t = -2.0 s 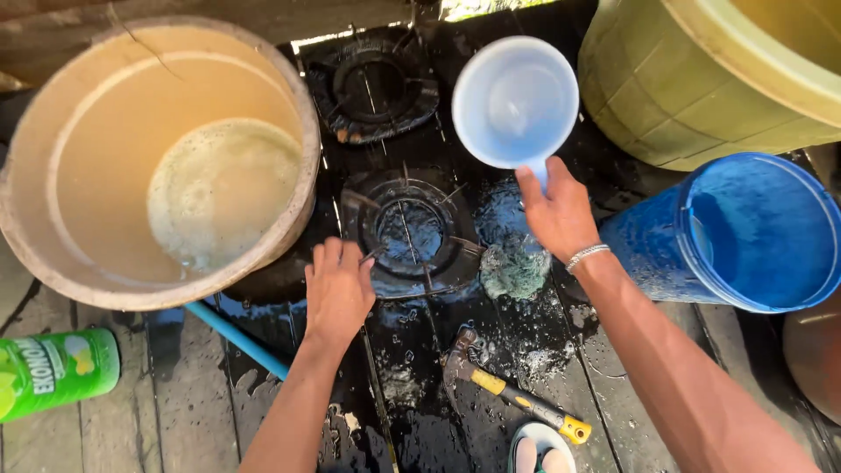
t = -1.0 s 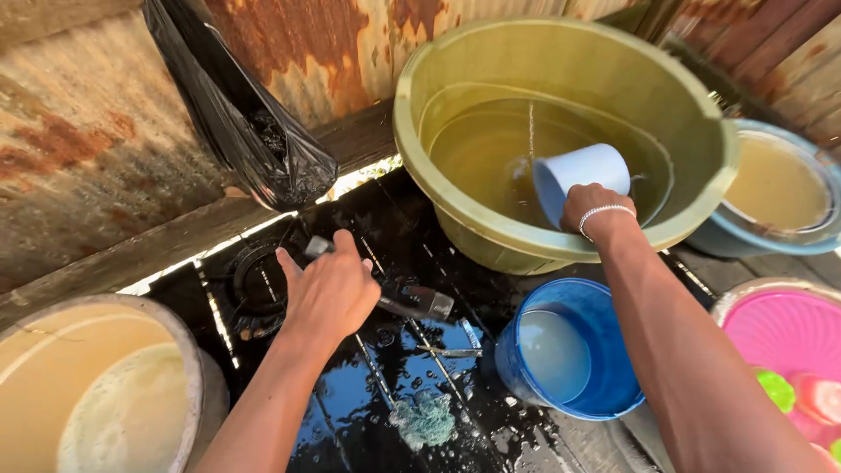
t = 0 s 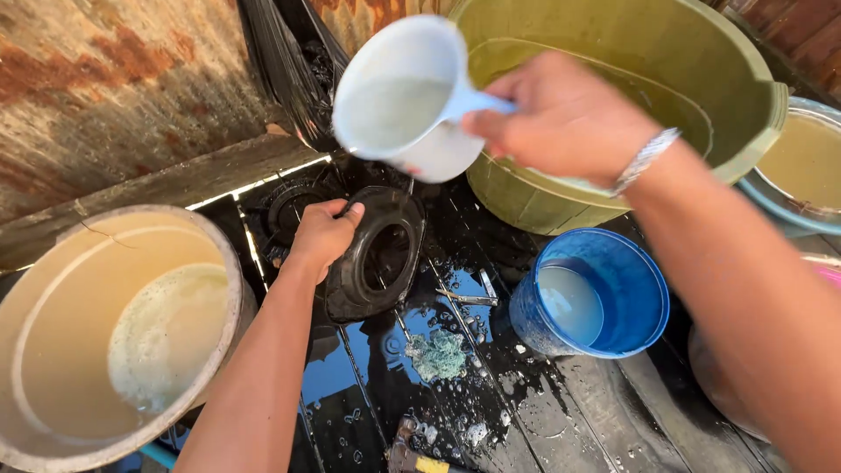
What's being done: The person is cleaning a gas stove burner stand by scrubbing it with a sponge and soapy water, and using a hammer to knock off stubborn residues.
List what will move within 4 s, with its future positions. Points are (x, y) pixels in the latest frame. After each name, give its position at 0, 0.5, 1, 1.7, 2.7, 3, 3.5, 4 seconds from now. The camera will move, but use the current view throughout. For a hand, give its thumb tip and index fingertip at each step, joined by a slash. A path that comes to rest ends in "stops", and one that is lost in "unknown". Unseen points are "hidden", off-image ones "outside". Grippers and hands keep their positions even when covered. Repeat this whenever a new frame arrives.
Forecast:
light blue plastic water dipper: (410, 100) (375, 165) (354, 159) (357, 143) (432, 222) (444, 234) stops
black metal burner stand: (378, 255) (372, 265) (359, 259) (361, 241) (315, 268) (324, 282) (304, 250) outside
left hand: (361, 207)/(359, 210) (336, 209)/(321, 212) (333, 216)/(322, 207) (321, 255)/(343, 246) (248, 322)/(279, 287) (255, 337)/(282, 303) (221, 291)/(225, 289) outside
right hand: (471, 126)/(483, 137) (415, 203)/(437, 195) (402, 197)/(416, 182) (408, 188)/(422, 169) (449, 254)/(466, 235) (380, 280)/(367, 296) (355, 248)/(346, 243) (101, 307)/(111, 307)

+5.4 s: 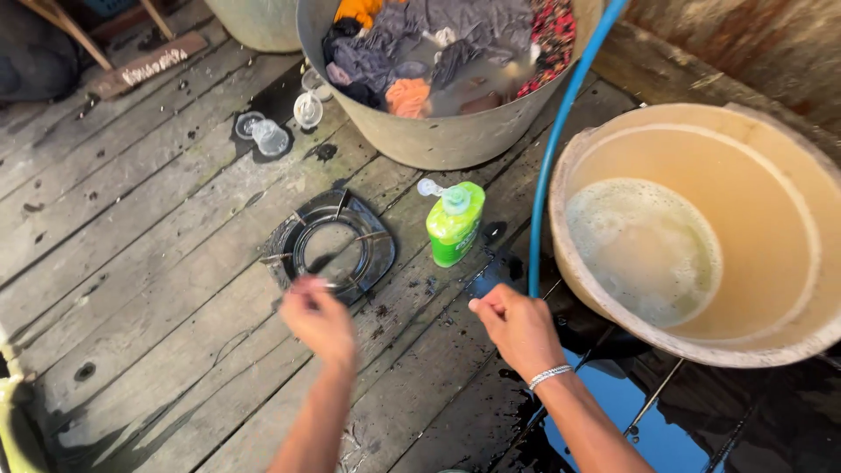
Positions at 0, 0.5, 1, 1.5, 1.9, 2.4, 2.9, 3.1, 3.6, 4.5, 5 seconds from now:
left hand: (316, 280)/(316, 283) (780, 339)/(763, 342) (736, 416)/(751, 390) outside outside outside/(834, 447) outside/(834, 444) outside/(834, 442) outside (775, 356)/(754, 335) (741, 421)/(728, 411)
right hand: (476, 305)/(485, 308) (815, 342)/(814, 318) (820, 472)/(825, 461) outside outside outside outside outside outside outside outside

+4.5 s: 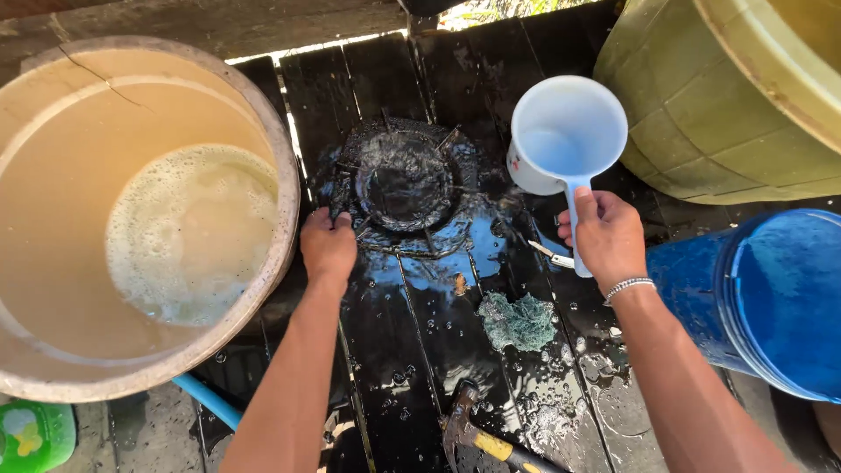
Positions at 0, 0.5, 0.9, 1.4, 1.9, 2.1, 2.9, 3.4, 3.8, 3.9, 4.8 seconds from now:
crusty black metal burner stand: (405, 184) (413, 214) (415, 230) (417, 262) (393, 263) (387, 265) (386, 257) (384, 264) stops
claw hammer with yellow and black handle: (499, 447) (488, 456) (504, 462) (527, 400) (521, 350) (494, 331) (489, 320) (496, 302) (489, 300) (480, 301) (490, 304)
left hand: (345, 212)/(329, 207) (385, 271)/(380, 270) (398, 292)/(395, 292) (379, 310)/(345, 302) (346, 294)/(332, 291) (359, 299)/(333, 299) (366, 299)/(327, 301) (368, 301)/(330, 305) (368, 305)/(331, 308) stops
right hand: (583, 189)/(577, 203) (490, 458)/(506, 430) (500, 453)/(499, 436) (519, 378)/(518, 369) (517, 337)/(525, 322) (494, 323)/(508, 317) (485, 321)/(501, 324) (496, 301)/(513, 302) (483, 297)/(505, 296) (482, 301)/(502, 299) (489, 303)/(507, 296)

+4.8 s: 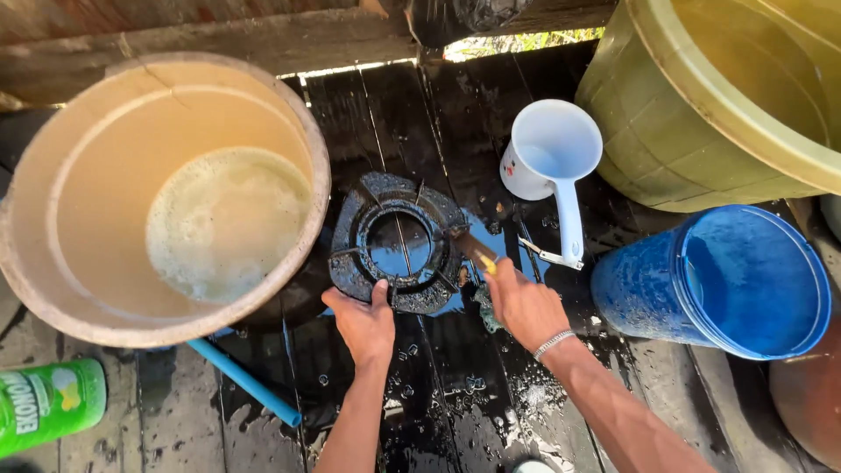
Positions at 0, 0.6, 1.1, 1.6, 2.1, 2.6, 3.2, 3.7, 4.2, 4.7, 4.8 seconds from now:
crusty black metal burner stand: (398, 244) (398, 245) (397, 249) (397, 254) (401, 254) (403, 257) (402, 261) (402, 271) (399, 278) stops
claw hammer with yellow and black handle: (490, 268) (483, 275) (486, 278) (481, 263) (488, 267) (496, 264) (539, 275) (517, 314) (486, 312) (503, 320) (502, 326)
left hand: (381, 281)/(349, 287) (385, 288)/(351, 295) (390, 292)/(353, 300) (389, 295)/(355, 304) (394, 296)/(361, 304) (393, 301)/(363, 318) (335, 258)/(329, 269) (352, 268)/(344, 270) (353, 284)/(340, 294) (336, 293)/(335, 299) (338, 295)/(334, 300)
right hand: (488, 278)/(504, 272) (481, 287)/(500, 283) (493, 290)/(506, 284) (483, 275)/(500, 270) (493, 280)/(510, 275) (499, 278)/(517, 274) (531, 279)/(542, 283) (514, 324)/(522, 314) (487, 323)/(503, 318) (502, 330)/(515, 323) (503, 337)/(515, 334)

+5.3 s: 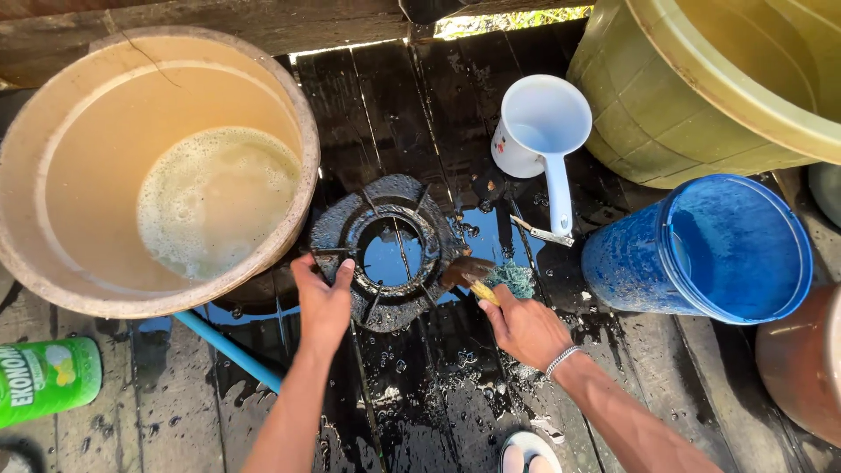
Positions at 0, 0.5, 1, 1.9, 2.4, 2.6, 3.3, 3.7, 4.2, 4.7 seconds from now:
crusty black metal burner stand: (386, 252) (378, 251) (380, 249) (377, 238) (377, 250) (374, 252) (385, 246) stops
claw hammer with yellow and black handle: (485, 292) (485, 277) (474, 276) (467, 272) (480, 265) (496, 250) (503, 278) (516, 298) (507, 282) (495, 262)
left hand: (348, 262)/(317, 255) (343, 270)/(309, 258) (345, 269)/(312, 261) (347, 267)/(311, 260) (348, 277)/(317, 273) (344, 280)/(306, 280) (336, 273)/(329, 292) (387, 277)/(379, 265) (407, 277)/(390, 256) (409, 303)/(377, 276)
right hand: (487, 304)/(503, 303) (486, 287)/(503, 287) (474, 287)/(491, 281) (472, 285)/(486, 283) (481, 275)/(496, 270) (497, 262)/(506, 261) (495, 275)/(488, 285) (511, 263)/(505, 303) (506, 269)/(489, 291) (488, 268)/(499, 268)

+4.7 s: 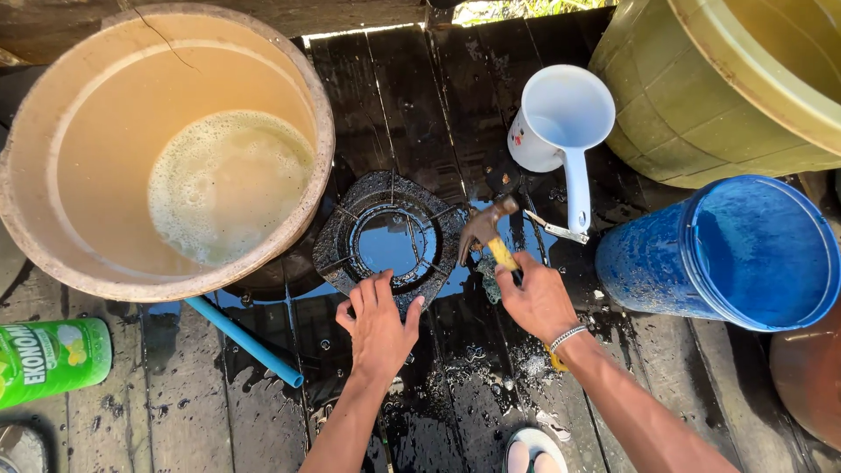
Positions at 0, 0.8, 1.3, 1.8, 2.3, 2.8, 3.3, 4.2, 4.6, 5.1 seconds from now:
crusty black metal burner stand: (390, 243) (394, 246) (389, 247) (396, 251) (395, 249) (395, 240) (402, 247) (412, 230) (422, 218) (417, 204)
claw hammer with yellow and black handle: (509, 264) (480, 240) (474, 236) (482, 263) (474, 272) (475, 233) (518, 255) (496, 265) (477, 260) (404, 252)
left hand: (418, 302)/(386, 273) (428, 329)/(417, 286) (338, 256)/(321, 268) (346, 261)/(321, 258) (346, 264)/(324, 263) (345, 259)/(321, 259) (351, 235)/(318, 228) (417, 301)/(433, 278) (382, 269)/(343, 259) (363, 220)/(368, 233)
right hand: (501, 270)/(511, 269) (479, 253)/(493, 250) (474, 249)/(488, 253) (484, 278)/(494, 282) (480, 289)/(492, 287) (477, 247)/(493, 248) (513, 265)/(525, 266) (493, 275)/(504, 269) (479, 274)/(490, 267) (409, 264)/(428, 262)

